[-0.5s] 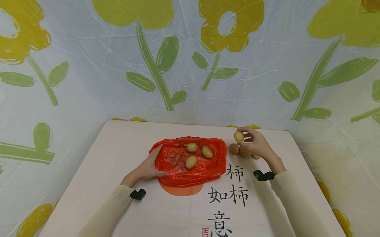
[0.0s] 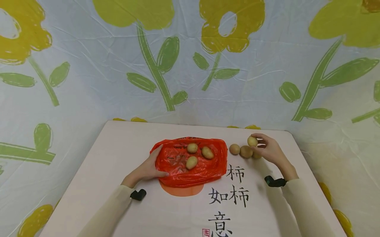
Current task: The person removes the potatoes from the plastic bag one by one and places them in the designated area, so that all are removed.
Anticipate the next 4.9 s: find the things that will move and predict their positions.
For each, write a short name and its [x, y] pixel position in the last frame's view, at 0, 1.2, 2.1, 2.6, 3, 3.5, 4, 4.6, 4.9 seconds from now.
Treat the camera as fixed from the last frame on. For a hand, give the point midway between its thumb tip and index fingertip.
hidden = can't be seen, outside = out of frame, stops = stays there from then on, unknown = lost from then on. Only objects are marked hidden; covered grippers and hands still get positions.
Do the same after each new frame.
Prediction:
small yellow potato: [252, 142] [267, 157] stops
right hand: [253, 142] [269, 157] [268, 150] [263, 139] [247, 134] [220, 130] [199, 136] [191, 144] [192, 145]

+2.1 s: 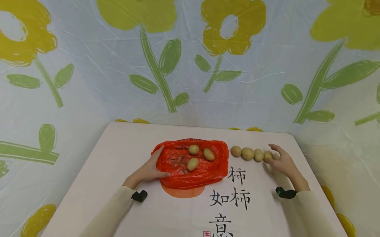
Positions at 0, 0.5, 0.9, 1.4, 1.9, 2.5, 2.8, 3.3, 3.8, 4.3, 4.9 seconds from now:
right hand: [269, 152] [264, 141] [249, 136] [221, 132] [200, 137] [193, 145] [193, 146] stops

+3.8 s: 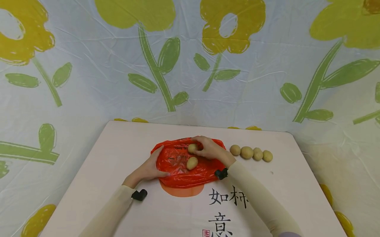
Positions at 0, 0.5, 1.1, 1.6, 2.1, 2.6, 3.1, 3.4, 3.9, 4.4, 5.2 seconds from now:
small yellow potato: [192, 149] [192, 149] [192, 149] [193, 148] [192, 148] [192, 148] [192, 149] [192, 149] [192, 149] [192, 150] [200, 148]
right hand: [193, 147] [193, 148] [192, 148] [191, 148] [189, 148] [189, 147] [188, 146] [189, 147] [191, 149] [191, 151] [201, 149]

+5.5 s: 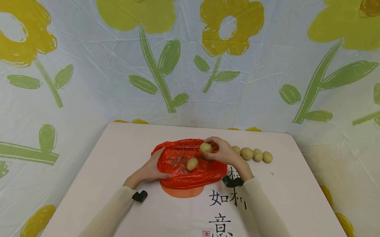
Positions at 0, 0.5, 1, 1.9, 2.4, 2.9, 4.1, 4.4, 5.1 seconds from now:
small yellow potato: [205, 148] [216, 148] [224, 151] [232, 155] [235, 158] [235, 160] stops
right hand: [205, 149] [216, 149] [225, 151] [233, 155] [237, 158] [237, 160] stops

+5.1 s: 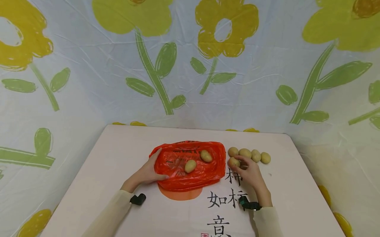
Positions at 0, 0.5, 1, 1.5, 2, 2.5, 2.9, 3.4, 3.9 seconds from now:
right hand: [235, 163] [237, 161] [232, 153] [211, 150] [200, 149] [189, 146] [186, 149] [186, 158] [187, 163]

